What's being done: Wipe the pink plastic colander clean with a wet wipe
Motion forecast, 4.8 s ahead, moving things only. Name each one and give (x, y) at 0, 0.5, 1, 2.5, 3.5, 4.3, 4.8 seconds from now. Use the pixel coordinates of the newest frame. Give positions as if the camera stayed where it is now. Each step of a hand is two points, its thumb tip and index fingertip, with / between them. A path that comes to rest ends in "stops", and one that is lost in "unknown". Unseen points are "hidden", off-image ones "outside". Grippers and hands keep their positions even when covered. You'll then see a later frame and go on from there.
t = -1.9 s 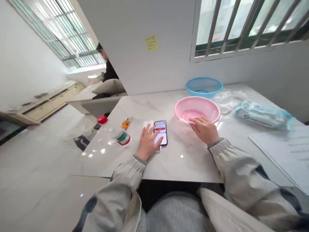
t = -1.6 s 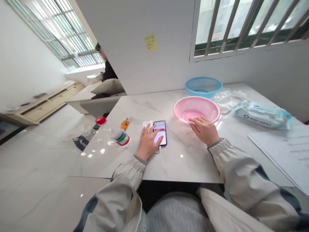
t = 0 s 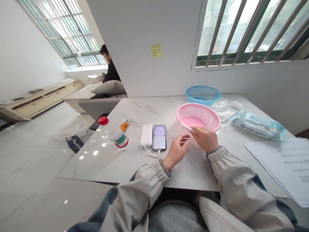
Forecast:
pink plastic colander: (198, 118) (199, 119) (198, 118) (206, 116) (202, 110) (196, 100) (195, 108)
white wet wipe: (189, 130) (187, 130) (188, 130) (191, 129) (187, 121) (201, 125) (212, 122)
left hand: (190, 141)/(191, 136) (186, 133)/(184, 128) (186, 133)/(187, 133) (185, 136)/(187, 133) (187, 140)/(190, 139) (177, 131)/(178, 122) (184, 134)/(179, 122)
right hand: (193, 130)/(191, 129) (193, 130)/(188, 125) (194, 128)/(194, 127) (202, 123)/(200, 124) (193, 125)/(192, 126) (204, 124)/(203, 123) (209, 120)/(205, 117)

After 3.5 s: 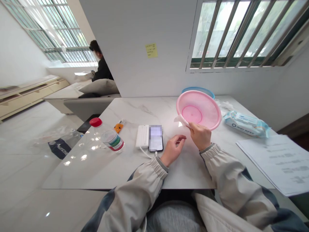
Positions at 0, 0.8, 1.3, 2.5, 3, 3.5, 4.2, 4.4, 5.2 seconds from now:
pink plastic colander: (198, 110) (193, 101) (192, 108) (186, 120) (193, 118) (191, 119) (190, 119) (186, 122) (189, 120)
white wet wipe: (183, 121) (198, 125) (208, 122) (211, 128) (214, 132) (213, 131) stops
left hand: (185, 140)/(187, 139) (175, 131)/(175, 122) (182, 134)/(176, 123) (175, 132)/(179, 132) (187, 141)/(194, 139) (176, 134)/(182, 137) (178, 134)/(182, 137) (169, 129)/(173, 136) (186, 140)/(187, 139)
right hand: (190, 125)/(188, 126) (201, 124)/(199, 123) (205, 120)/(202, 118) (208, 117)/(198, 117) (210, 124)/(206, 120) (208, 122)/(204, 118) (206, 124)/(204, 119) stops

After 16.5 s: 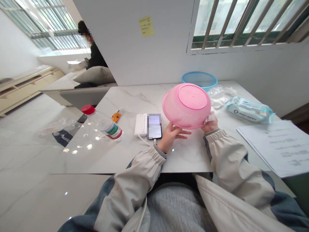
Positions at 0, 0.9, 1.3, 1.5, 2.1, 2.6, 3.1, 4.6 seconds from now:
left hand: (185, 128)/(182, 122) (183, 129)/(180, 123) (182, 129)/(180, 124) (180, 128)/(178, 124) (180, 127)/(177, 122) (185, 127)/(184, 124) (170, 119)/(175, 127) (174, 121)/(184, 127)

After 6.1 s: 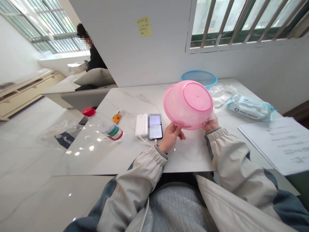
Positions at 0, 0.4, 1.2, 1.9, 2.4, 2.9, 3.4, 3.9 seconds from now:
pink plastic colander: (188, 105) (186, 107) (188, 104) (188, 106) (188, 106) (193, 100) (187, 102) (190, 104)
white wet wipe: (212, 117) (211, 116) (211, 116) (212, 117) (212, 117) (214, 113) (200, 112) (189, 116)
left hand: (183, 124)/(183, 125) (172, 118)/(173, 123) (187, 127)/(188, 126) (178, 123)/(183, 124) (178, 123)/(183, 126) (185, 124)/(189, 123) (192, 134)/(197, 128) (185, 127)/(185, 119)
right hand: (204, 106)/(207, 108) (204, 108)/(205, 107) (204, 106)/(204, 106) (203, 108)/(206, 108) (204, 108)/(205, 108) (212, 103)/(214, 98) (194, 111)/(200, 104) (188, 116)/(191, 111)

